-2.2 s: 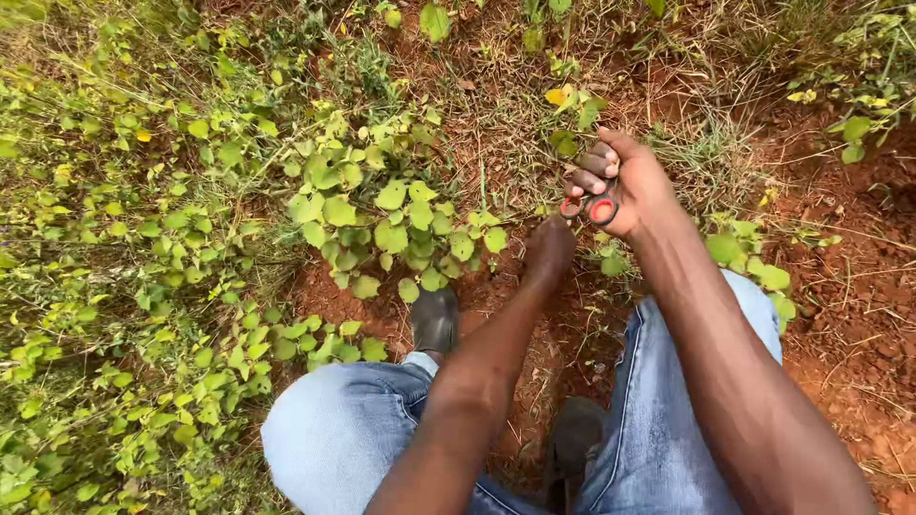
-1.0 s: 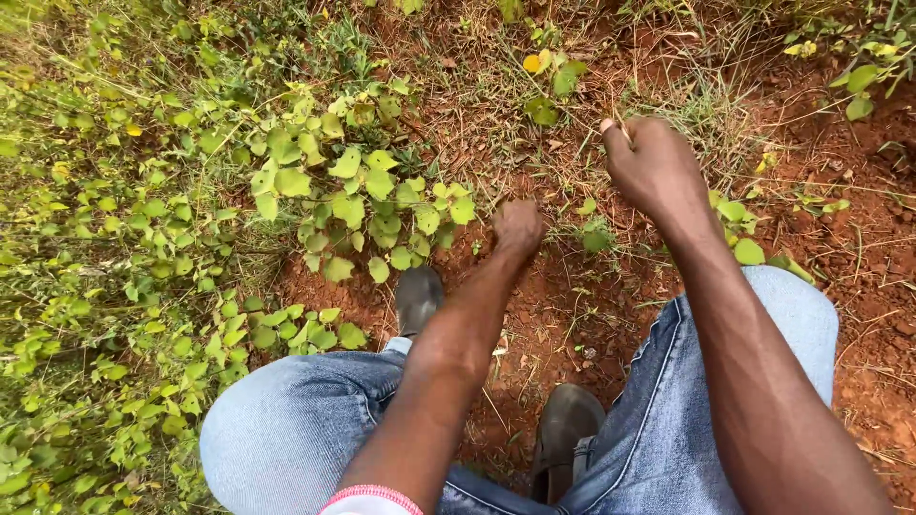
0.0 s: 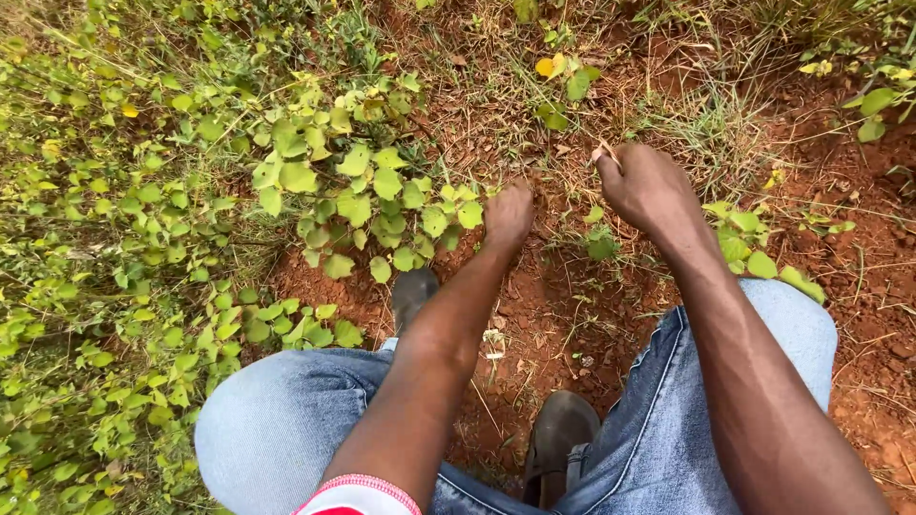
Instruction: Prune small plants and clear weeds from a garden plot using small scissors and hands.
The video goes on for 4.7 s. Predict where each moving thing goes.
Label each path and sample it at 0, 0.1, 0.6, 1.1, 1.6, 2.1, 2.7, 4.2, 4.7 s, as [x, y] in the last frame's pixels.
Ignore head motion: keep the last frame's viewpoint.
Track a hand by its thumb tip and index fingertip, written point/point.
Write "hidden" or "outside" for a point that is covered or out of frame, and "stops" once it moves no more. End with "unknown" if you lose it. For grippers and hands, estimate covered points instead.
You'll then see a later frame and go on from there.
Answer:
bunch of grass and weeds with dry roots: hidden hidden hidden hidden hidden [477, 270] [534, 264] hidden [535, 200]
left hand: [516, 196]/[514, 190] [518, 191]/[510, 187] [545, 212]/[541, 226] [540, 220]/[540, 225] [502, 204]/[494, 195] [521, 264]/[515, 275] [572, 264]/[566, 270] [567, 199]/[572, 192] [560, 204]/[550, 198]
right hand: [606, 160]/[621, 191] [596, 171]/[615, 196] [598, 172]/[614, 198] [579, 163]/[595, 189] [577, 167]/[598, 198] [587, 155]/[600, 183] [640, 156]/[652, 182] [644, 155]/[656, 181] [648, 143]/[668, 176]

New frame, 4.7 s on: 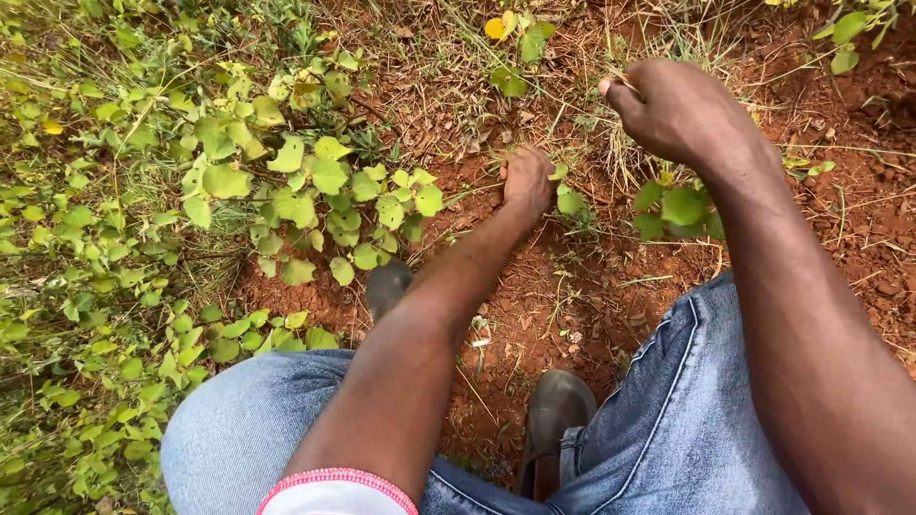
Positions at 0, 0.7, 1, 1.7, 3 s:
bunch of grass and weeds with dry roots: [504, 169] [544, 206] [548, 198] [559, 179] [616, 239]
left hand: [530, 170]/[518, 165] [526, 181]/[530, 184] [542, 197]/[582, 195] [560, 169]/[561, 169] [589, 237]/[607, 221]
right hand: [610, 90]/[636, 125] [611, 85]/[636, 118] [581, 71]/[605, 95] [612, 77]/[636, 106] [618, 71]/[652, 99]

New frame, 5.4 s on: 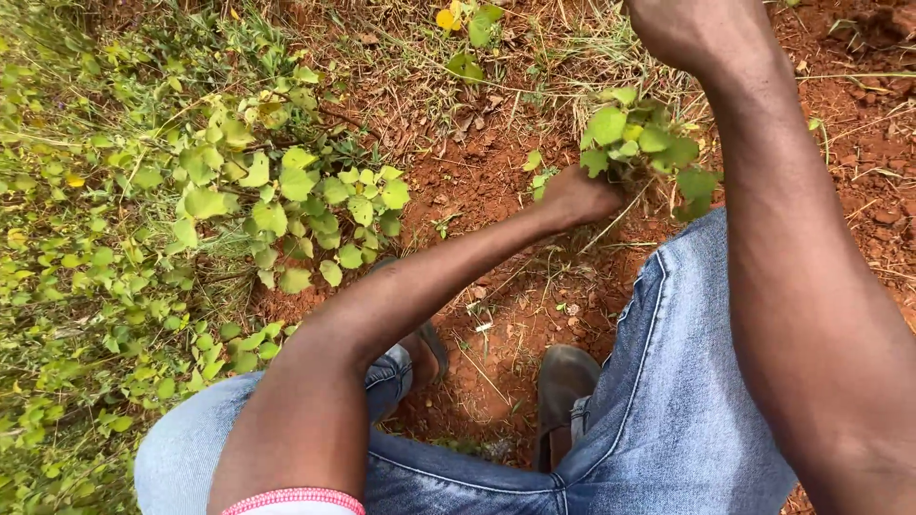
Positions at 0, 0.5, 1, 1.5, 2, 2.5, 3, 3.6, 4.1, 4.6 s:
bunch of grass and weeds with dry roots: [627, 169] [588, 127] [552, 68] [561, 64] [650, 64] [630, 56] [614, 51] [634, 50] [650, 75] [624, 66]
left hand: [587, 182]/[579, 176] [550, 109]/[559, 109] [553, 91]/[559, 106] [573, 93]/[581, 108] [621, 91]/[625, 81] [636, 85]/[628, 72] [621, 94]/[608, 102] [651, 109]/[638, 107] [647, 130]/[635, 125] [642, 120]/[622, 127]

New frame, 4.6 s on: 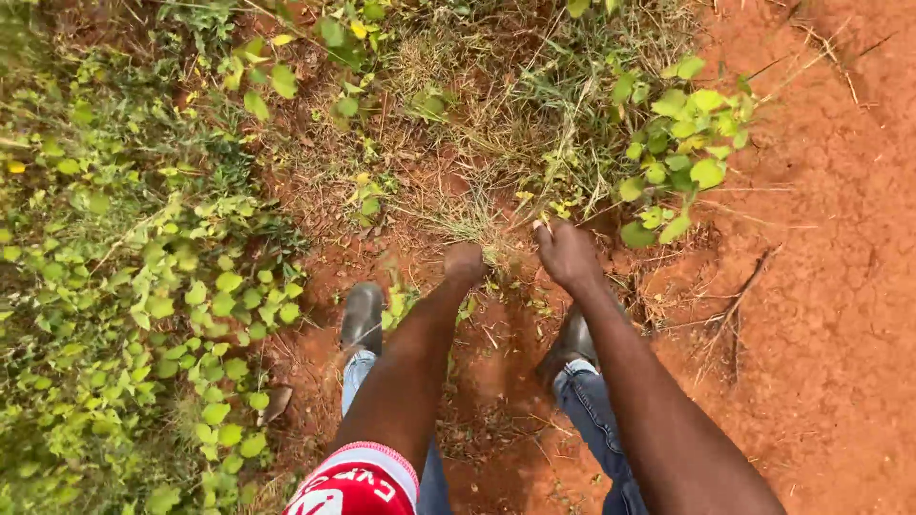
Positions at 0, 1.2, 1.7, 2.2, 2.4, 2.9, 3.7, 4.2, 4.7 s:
bunch of grass and weeds with dry roots: [472, 229] [470, 253] [483, 258] [506, 250] [502, 260] [488, 261] [530, 257] [539, 253] [489, 277]
left hand: [474, 267]/[464, 266] [497, 272]/[481, 278] [516, 271]/[526, 270] [543, 273]/[519, 268] [529, 295]/[522, 277] [495, 266]/[493, 238] [522, 275]/[523, 279] [538, 282]/[547, 273] [474, 289]/[462, 278]
right hand: [541, 228]/[550, 245] [480, 263]/[503, 264] [506, 248]/[524, 249] [510, 243]/[532, 238] [501, 253]/[524, 249] [491, 257]/[520, 255] [482, 258]/[507, 254] [468, 254]/[490, 247] [468, 262]/[493, 255]

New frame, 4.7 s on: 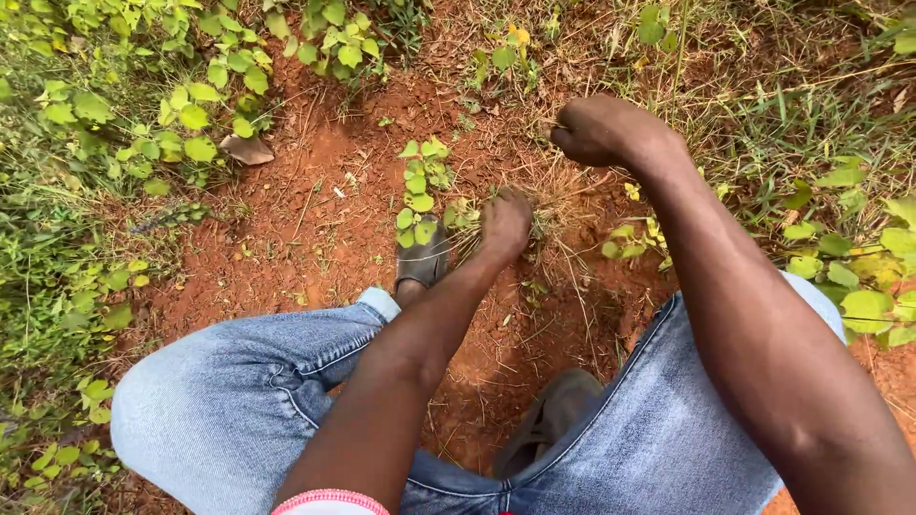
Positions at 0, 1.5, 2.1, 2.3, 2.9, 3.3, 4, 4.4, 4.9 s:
small scissors with red and black handles: hidden hidden hidden hidden [591, 153] [613, 143] hidden hidden hidden
bunch of grass and weeds with dry roots: [527, 212] [533, 184] [525, 142] [533, 142] [527, 132] [529, 138] [548, 247] [531, 263] [545, 266]
left hand: [505, 206]/[505, 189] [536, 223]/[519, 203] [535, 185]/[536, 194] [544, 192]/[544, 202] [541, 157]/[545, 168] [538, 167]/[536, 181] [516, 275]/[518, 262] [496, 266]/[498, 272] [506, 277]/[513, 288]
right hand: [552, 135]/[577, 158] [569, 118]/[591, 144] [582, 118]/[602, 140] [575, 129]/[602, 148] [542, 107]/[587, 101] [574, 81]/[575, 101] [547, 43]/[553, 59] [520, 79]/[520, 81] [540, 156]/[561, 173]

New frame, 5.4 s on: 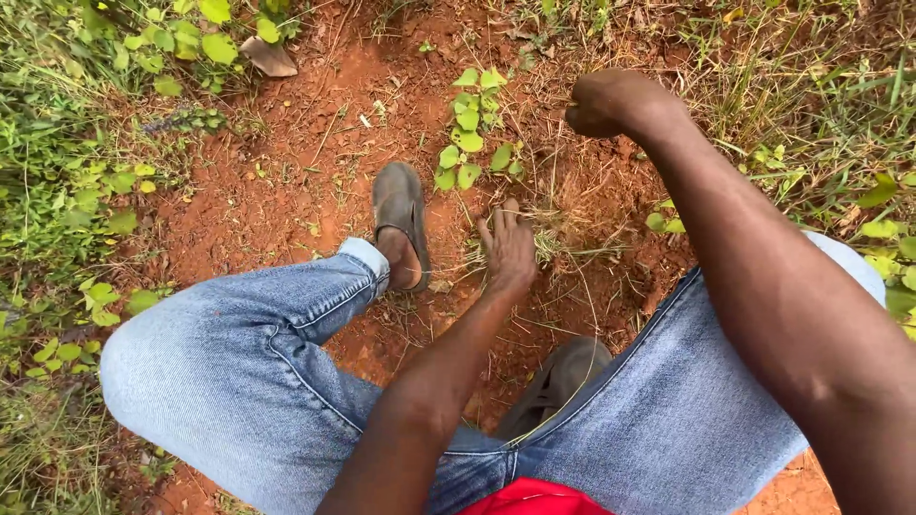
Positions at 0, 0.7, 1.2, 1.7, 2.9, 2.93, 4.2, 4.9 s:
bunch of grass and weeds with dry roots: [541, 240] [524, 229] [626, 275] [521, 206] [537, 219] [534, 217] [602, 105] [609, 85]
left hand: [511, 247]/[520, 237] [502, 250]/[505, 211] [602, 257]/[586, 284] [490, 192]/[486, 197] [500, 213]/[499, 203] [499, 211]/[498, 196] [603, 106]/[606, 96] [643, 120]/[632, 119]
right hand: [570, 113]/[599, 131] [570, 121]/[598, 140] [574, 115]/[598, 132] [594, 120]/[622, 140] [600, 113]/[625, 133] [604, 111]/[629, 133] [730, 57]/[739, 84] [706, 69]/[711, 93]

